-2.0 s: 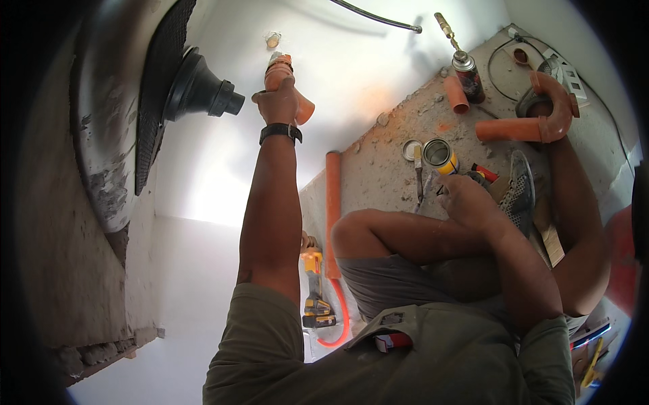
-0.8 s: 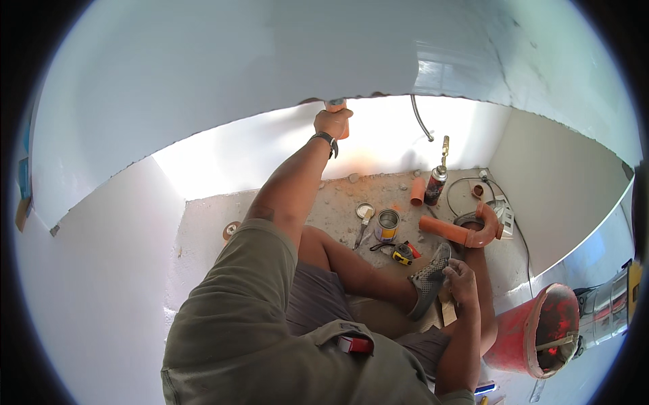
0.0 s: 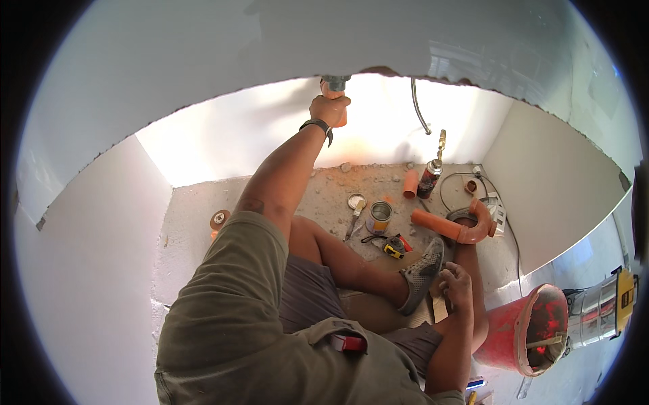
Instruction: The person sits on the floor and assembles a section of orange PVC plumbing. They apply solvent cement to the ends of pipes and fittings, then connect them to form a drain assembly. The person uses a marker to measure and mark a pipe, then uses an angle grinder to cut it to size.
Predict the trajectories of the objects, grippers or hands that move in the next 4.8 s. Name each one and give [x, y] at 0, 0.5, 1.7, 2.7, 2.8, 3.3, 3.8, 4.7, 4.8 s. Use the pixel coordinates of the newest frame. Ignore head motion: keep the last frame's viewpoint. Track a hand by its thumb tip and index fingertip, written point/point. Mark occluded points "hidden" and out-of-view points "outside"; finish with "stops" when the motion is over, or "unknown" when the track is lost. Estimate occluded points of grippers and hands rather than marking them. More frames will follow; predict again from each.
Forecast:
orange PVC elbow fitting: [336, 98] [337, 105] [335, 124] [330, 95] [330, 93] [337, 99] stops
orange PVC trap with straight pipe: [463, 234] [463, 234] [463, 234] [456, 232] [456, 230] [479, 219] [325, 203] [301, 194] [302, 193]
yellow solvent cement can: [379, 217] [379, 217] [379, 217] [379, 217] [379, 217] [379, 217] [379, 217] [399, 197] [407, 194]
left hand: [347, 100]/[335, 104] [351, 107]/[340, 107] [339, 96]/[331, 100] [332, 98]/[324, 97] [331, 97]/[324, 96] [323, 115]/[310, 122] [326, 187]/[333, 191] [306, 177]/[309, 181] [308, 176]/[312, 180]
right hand: [445, 271]/[446, 264] [446, 268]/[446, 262] [449, 267]/[449, 261] [476, 218]/[487, 228] [480, 217]/[481, 224] [514, 214]/[507, 216] [370, 230]/[381, 220] [390, 206]/[412, 192] [400, 202]/[421, 187]

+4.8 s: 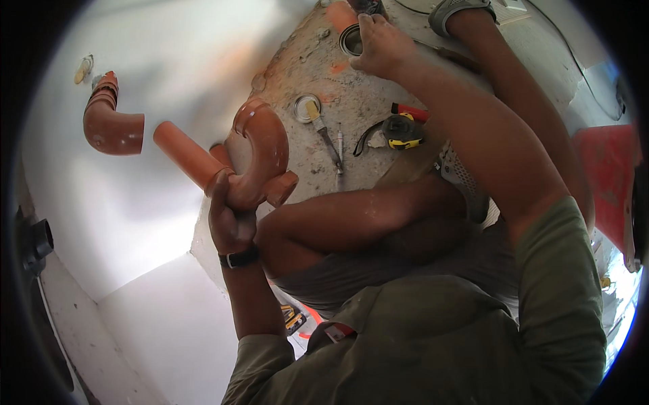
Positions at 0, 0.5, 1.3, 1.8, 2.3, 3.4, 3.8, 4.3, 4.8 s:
orange PVC trap with straight pipe: [236, 192] [236, 179] [285, 221] [267, 89] [283, 64] [289, 43] [286, 44] [287, 49] [282, 52]
yellow solvent cement can: [354, 42] [375, 43] stops
small paintbrush: [324, 136] [324, 136] [338, 63] [379, 23] [384, 15] [385, 1] [397, 15] stops
left hand: [217, 177]/[228, 170] [225, 165]/[226, 155] [298, 223]/[267, 201] [286, 93]/[257, 64] [306, 68]/[278, 35] [309, 50]/[287, 13] [309, 50]/[284, 13] [305, 55]/[281, 18] [303, 57]/[278, 24]
right hand: [356, 59]/[365, 16] [339, 88]/[338, 60] [358, 74]/[362, 64] [369, 10]/[377, 3] [382, 5]/[389, 6] outside/[381, 2] outside/[399, 10] outside/[403, 6] outside/[406, 11]

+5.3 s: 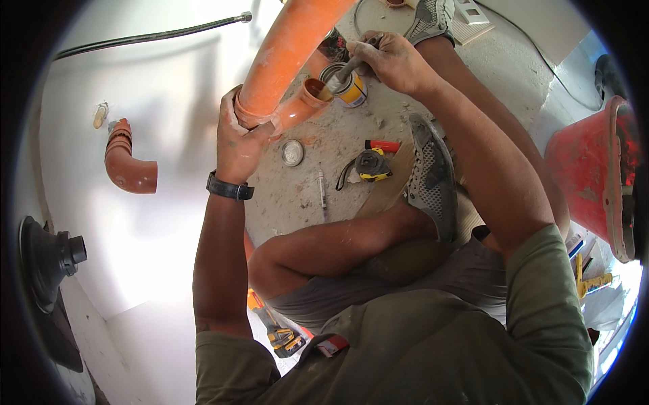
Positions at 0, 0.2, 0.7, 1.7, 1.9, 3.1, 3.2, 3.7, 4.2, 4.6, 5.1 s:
orange PVC trap with straight pipe: [258, 113] [251, 120] [224, 219] [204, 251] [195, 257] [182, 258] [184, 258] [182, 257] [185, 258] [183, 254] [162, 267]
small paintbrush: [349, 69] [339, 62] [355, 68] [194, 127] [146, 193] [135, 242] [143, 209] [163, 134] [155, 142] [138, 242] [140, 234]
left hand: [275, 118]/[252, 88] [268, 124]/[246, 96] [243, 217]/[206, 199] [214, 247]/[194, 239] [201, 255]/[184, 246] [182, 254]/[172, 241] [183, 255]/[172, 243] [183, 255]/[173, 242] [184, 255]/[174, 242] [184, 251]/[174, 239] [196, 262]/[183, 257]
right hand: [351, 44]/[354, 58] [364, 33]/[362, 48] [361, 56]/[366, 60] [229, 86]/[229, 91] [164, 157]/[172, 156] [170, 221]/[163, 208] [174, 187]/[171, 179] [176, 103]/[181, 109] [176, 116]/[172, 110] [183, 233]/[166, 222] [179, 262]/[174, 255]

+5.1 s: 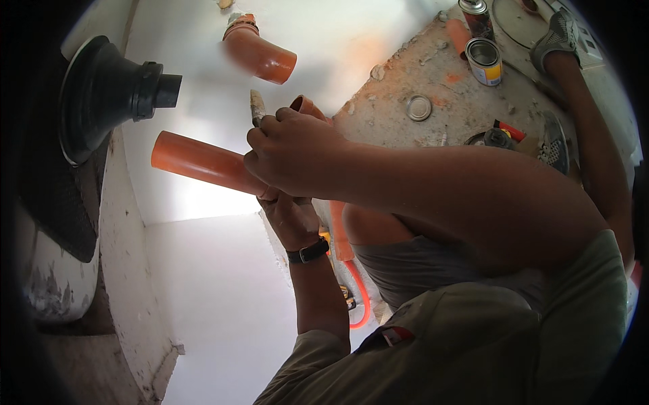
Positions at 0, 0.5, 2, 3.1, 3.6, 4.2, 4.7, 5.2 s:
orange PVC trap with straight pipe: [248, 174] [284, 175] [298, 162] [329, 152] [348, 138] [341, 130] stops
small paintbrush: [259, 111] [300, 99] [479, 32] [440, 106] stops
left hand: [292, 180]/[278, 170] [307, 174]/[294, 164] [306, 155]/[290, 144] [342, 135]/[313, 138] [377, 140]/[320, 125] [364, 125]/[317, 113] [367, 130]/[309, 110] [367, 128]/[308, 108]
right hand: [278, 170]/[275, 160] [322, 156]/[315, 141] [500, 29]/[490, 34] [391, 166]/[384, 120] [366, 138]/[364, 113] [365, 127]/[363, 109] stops

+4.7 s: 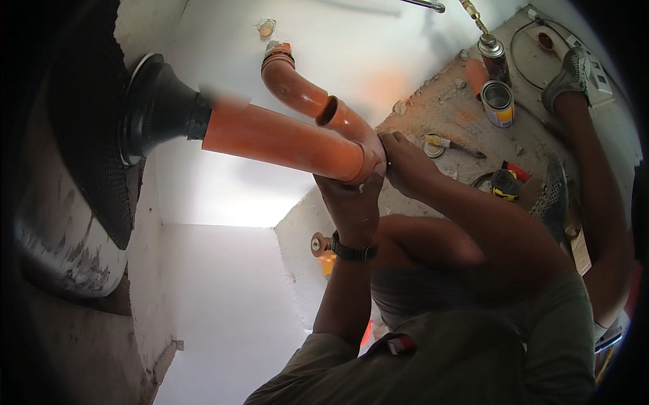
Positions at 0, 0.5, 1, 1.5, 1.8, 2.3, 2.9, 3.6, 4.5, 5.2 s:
orange PVC trap with straight pipe: [362, 162] [363, 162] [362, 160] [368, 160] [366, 155] [356, 155] [356, 157] [356, 158] [379, 158] [360, 185]
left hand: [383, 168]/[334, 143] [384, 166]/[334, 142] [367, 168]/[330, 148] [289, 101]/[303, 108] [288, 92]/[298, 103] [294, 87]/[305, 99] [297, 69]/[294, 84] [290, 67]/[305, 85] [285, 75]/[301, 94] [204, 207]/[218, 162]
right hand: [383, 162]/[383, 145] [383, 163]/[383, 143] [365, 175]/[366, 142] [371, 174]/[369, 142] [370, 171]/[368, 137] [358, 171]/[358, 137] [362, 170]/[363, 134] [362, 168]/[362, 134] [381, 172]/[382, 139] [372, 200]/[373, 158]

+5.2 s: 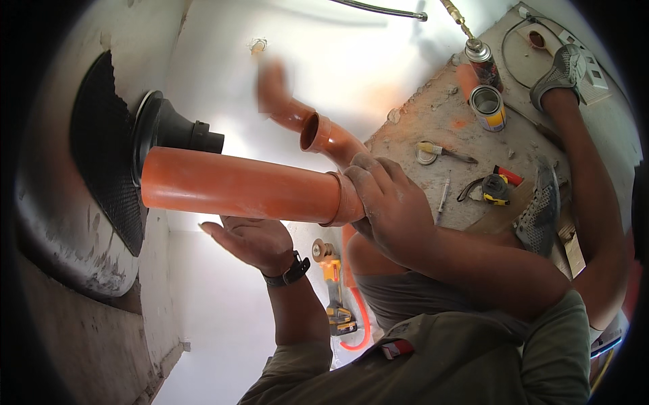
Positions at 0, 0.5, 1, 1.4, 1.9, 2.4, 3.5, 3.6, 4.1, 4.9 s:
orange PVC trap with straight pipe: [344, 197] [333, 207] [328, 205] [330, 204] [332, 202] [333, 200] [329, 199] [332, 200] [334, 195] [328, 195]
left hand: [206, 218]/[217, 178] [194, 203]/[212, 172] [191, 202]/[207, 170] [191, 210]/[214, 170] [194, 215]/[227, 163] [207, 198]/[224, 165] [202, 195]/[233, 169] [207, 192]/[233, 168] [217, 176]/[223, 159] [215, 180]/[218, 155]
right hand: [358, 211]/[354, 172] [348, 216]/[341, 183] [344, 212]/[336, 182] [342, 215]/[338, 178] [346, 212]/[341, 173] [341, 209]/[341, 170] [339, 209]/[339, 171] [340, 209]/[340, 169] [341, 206]/[339, 168] [336, 209]/[337, 162]

